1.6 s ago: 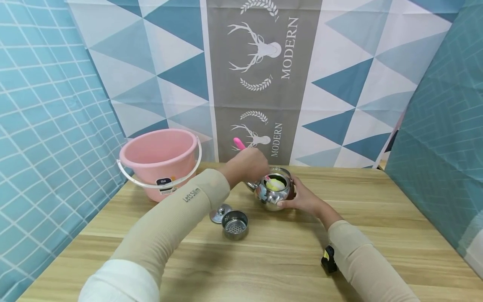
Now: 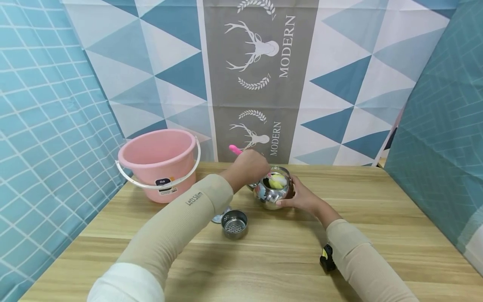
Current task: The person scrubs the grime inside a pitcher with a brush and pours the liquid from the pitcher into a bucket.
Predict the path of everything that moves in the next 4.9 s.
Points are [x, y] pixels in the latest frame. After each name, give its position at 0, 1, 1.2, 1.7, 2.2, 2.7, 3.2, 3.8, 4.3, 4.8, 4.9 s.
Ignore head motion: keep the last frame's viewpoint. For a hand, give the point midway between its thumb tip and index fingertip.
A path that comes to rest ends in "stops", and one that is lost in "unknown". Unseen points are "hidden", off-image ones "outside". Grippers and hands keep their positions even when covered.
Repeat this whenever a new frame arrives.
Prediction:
left hand: [254, 174] [254, 173] [252, 171] [253, 168] [260, 170] [254, 187] [253, 176] [257, 178] [254, 184] [251, 186] [251, 186]

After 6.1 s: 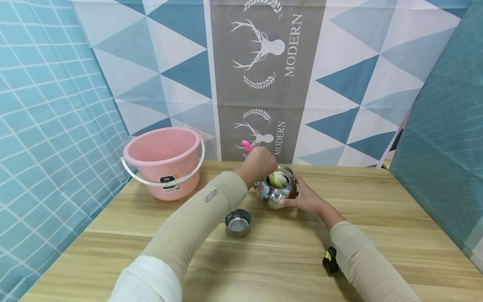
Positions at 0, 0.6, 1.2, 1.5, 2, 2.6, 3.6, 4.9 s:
pink-handled yellow sponge brush: [265, 166] [266, 170] [262, 169] [261, 166] [259, 162] [258, 159] [251, 152] [238, 165]
left hand: [259, 167] [257, 186] [254, 182] [255, 174] [252, 166] [249, 163] [240, 155] [229, 170]

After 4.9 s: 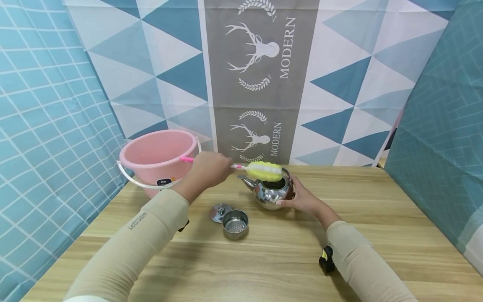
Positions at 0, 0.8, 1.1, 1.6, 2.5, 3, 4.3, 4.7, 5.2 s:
pink-handled yellow sponge brush: [235, 166] [233, 179] [233, 180] [234, 182] [234, 184] [230, 182] [204, 184] [198, 187] [197, 193]
left hand: [226, 171] [226, 185] [225, 187] [225, 188] [227, 193] [224, 191] [195, 195] [190, 197] [189, 202]

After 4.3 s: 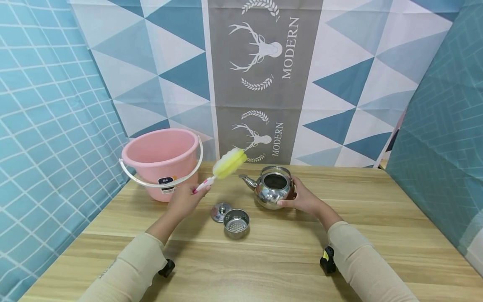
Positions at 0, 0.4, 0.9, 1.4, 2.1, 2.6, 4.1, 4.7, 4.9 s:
pink-handled yellow sponge brush: [206, 183] [200, 186] [199, 192] [201, 196] [202, 195] [202, 198] stops
left hand: [197, 194] [191, 196] [190, 201] [191, 207] [195, 204] [195, 205] [233, 186] [246, 176] [247, 176]

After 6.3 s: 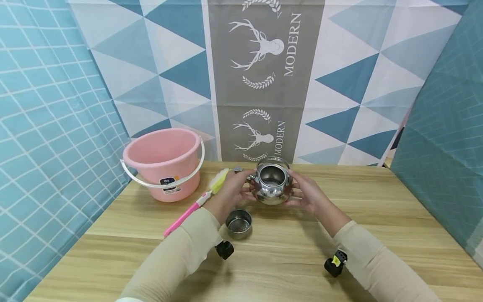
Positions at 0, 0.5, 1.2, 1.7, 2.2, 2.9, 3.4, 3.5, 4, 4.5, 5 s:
stainless steel teapot pitcher: [272, 182] [263, 173] [237, 150] [217, 137] [200, 127] [184, 126] [180, 124] [179, 124] [176, 123] [174, 122] [171, 122]
left hand: [246, 170] [239, 161] [209, 139] [186, 126] [167, 120] [149, 122] [146, 124] [145, 125] [142, 129] stops
right hand: [288, 173] [278, 165] [251, 140] [232, 125] [214, 117] [195, 120] [190, 120] [189, 121] [186, 124] [183, 125] [183, 127]

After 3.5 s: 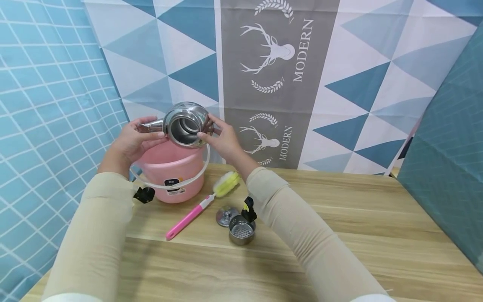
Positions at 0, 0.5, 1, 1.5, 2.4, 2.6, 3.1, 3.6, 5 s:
stainless steel teapot pitcher: [188, 125] [185, 123] [182, 122] [180, 123] [179, 120] [178, 121] [177, 118] [175, 116] [172, 119]
left hand: [154, 125] [151, 128] [151, 129] [150, 129] [149, 129] [148, 130] [147, 130] [145, 128] [138, 120]
right hand: [198, 122] [195, 125] [192, 126] [191, 128] [190, 127] [190, 127] [189, 126] [187, 124] [185, 128]

